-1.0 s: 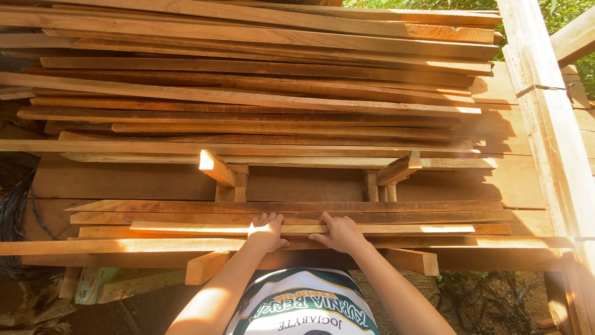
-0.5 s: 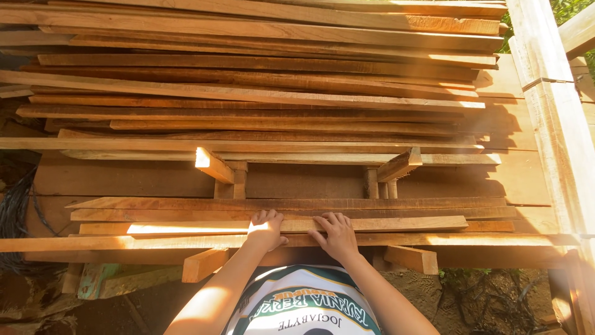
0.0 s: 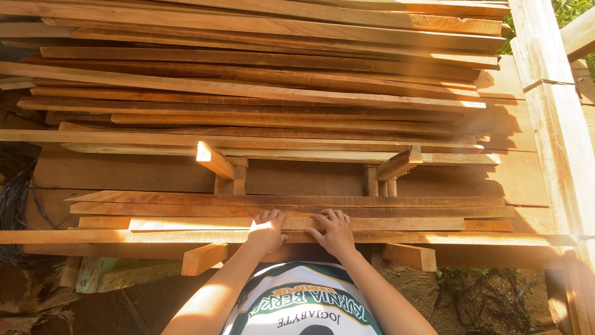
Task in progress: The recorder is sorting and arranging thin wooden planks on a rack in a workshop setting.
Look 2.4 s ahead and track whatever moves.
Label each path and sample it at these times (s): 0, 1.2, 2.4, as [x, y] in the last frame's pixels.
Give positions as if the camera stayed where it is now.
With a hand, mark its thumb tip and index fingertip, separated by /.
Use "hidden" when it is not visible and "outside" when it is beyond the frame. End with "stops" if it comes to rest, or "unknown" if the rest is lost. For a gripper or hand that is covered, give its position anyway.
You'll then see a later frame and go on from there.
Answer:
short pale wooden plank: [297, 224] [314, 228] [313, 231]
left hand: [284, 239]/[284, 218] [286, 244]/[287, 221] [288, 255]/[285, 225]
right hand: [309, 230]/[313, 218] [312, 238]/[322, 222] [307, 209]/[321, 205]

